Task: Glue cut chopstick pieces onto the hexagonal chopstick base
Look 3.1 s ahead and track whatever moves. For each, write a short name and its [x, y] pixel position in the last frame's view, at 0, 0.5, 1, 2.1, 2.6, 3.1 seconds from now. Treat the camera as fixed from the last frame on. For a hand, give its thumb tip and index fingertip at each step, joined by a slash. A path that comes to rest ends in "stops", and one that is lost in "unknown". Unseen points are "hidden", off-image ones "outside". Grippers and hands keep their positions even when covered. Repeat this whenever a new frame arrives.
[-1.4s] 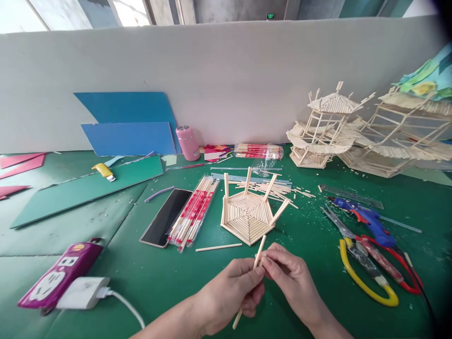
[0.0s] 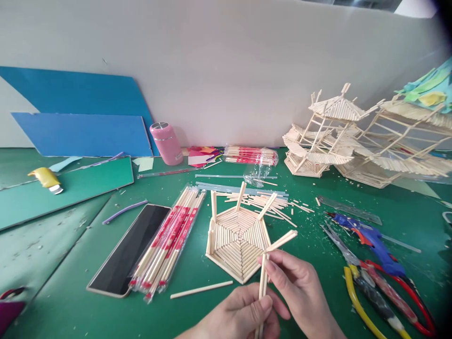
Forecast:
pair of cut chopstick pieces: [262, 295] [261, 305] [263, 309] [270, 310] [267, 295] [301, 293]
blue hot glue gun: [366, 236] [366, 236] [366, 236] [366, 236] [378, 230] [369, 259]
left hand: [270, 296]/[285, 317] [264, 281]/[280, 299] [269, 288]/[277, 301] [277, 287]/[284, 303] [275, 278]/[282, 288] [309, 302]/[313, 315]
right hand: [265, 261]/[268, 282] [261, 263]/[265, 281] [260, 260]/[263, 278] [411, 271]/[417, 258] [385, 248]/[387, 253] [334, 288]/[334, 271]

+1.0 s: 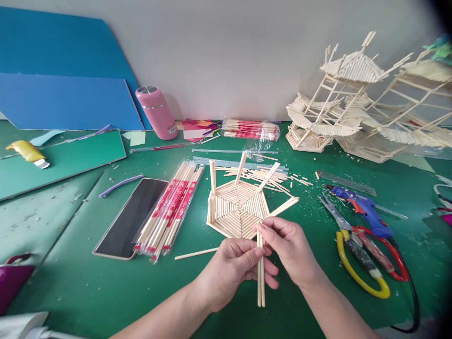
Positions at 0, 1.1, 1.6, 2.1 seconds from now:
pair of cut chopstick pieces: [261, 265] [267, 265] [265, 254] [298, 250]
blue hot glue gun: [362, 207] [362, 207] [372, 199] [369, 219]
left hand: [267, 247]/[274, 258] [274, 247]/[280, 260] [272, 240]/[279, 248] [306, 256]/[307, 268]
right hand: [259, 225]/[261, 241] [396, 232]/[404, 222] [375, 214]/[376, 219] [329, 245]/[330, 232]

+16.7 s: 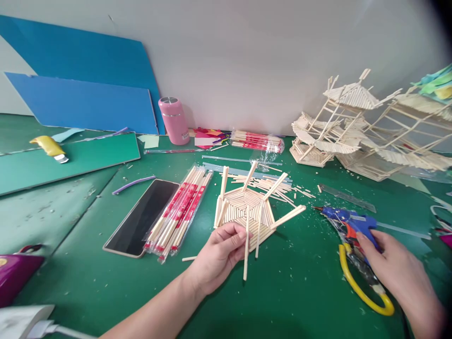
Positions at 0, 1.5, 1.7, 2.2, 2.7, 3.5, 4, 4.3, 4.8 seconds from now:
pair of cut chopstick pieces: [251, 240] [249, 244] [248, 244] [248, 246] [248, 245] [249, 248] [250, 250] stops
left hand: [248, 234]/[247, 239] [247, 232]/[246, 244] [248, 234]/[246, 245] [250, 235]/[251, 246] [250, 238]/[252, 247] [254, 241]/[252, 251] [253, 241]/[252, 251] [252, 241]/[252, 252] [257, 243]/[256, 253]
right hand: [359, 232]/[367, 232] [253, 241]/[262, 256] [252, 242]/[261, 258] [251, 243]/[262, 259] [255, 242]/[258, 255] [258, 232]/[258, 241] [258, 232]/[259, 242] [259, 232]/[259, 242] [254, 229]/[261, 244]

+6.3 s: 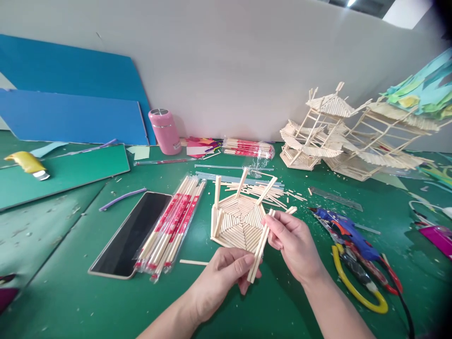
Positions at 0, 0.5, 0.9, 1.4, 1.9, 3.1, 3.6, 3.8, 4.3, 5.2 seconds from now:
pair of cut chopstick pieces: [261, 246] [253, 238] [255, 234] [255, 234] [255, 234] [317, 254] [250, 264] [249, 263] [215, 247] [236, 278]
left hand: [256, 258]/[267, 269] [253, 255]/[256, 260] [256, 253]/[263, 259] [256, 252]/[262, 260] [255, 253]/[262, 256] [259, 268]/[257, 283] [254, 256]/[261, 266] [254, 256]/[261, 263] [215, 244]/[228, 245] [239, 266]/[247, 271]
right hand: [266, 218]/[266, 230] [256, 222]/[259, 236] [255, 227]/[257, 243] [255, 226]/[252, 238] [254, 226]/[252, 237] [320, 227]/[315, 234] [249, 242]/[251, 261] [246, 242]/[250, 260] [234, 272]/[232, 272] [257, 270]/[252, 274]

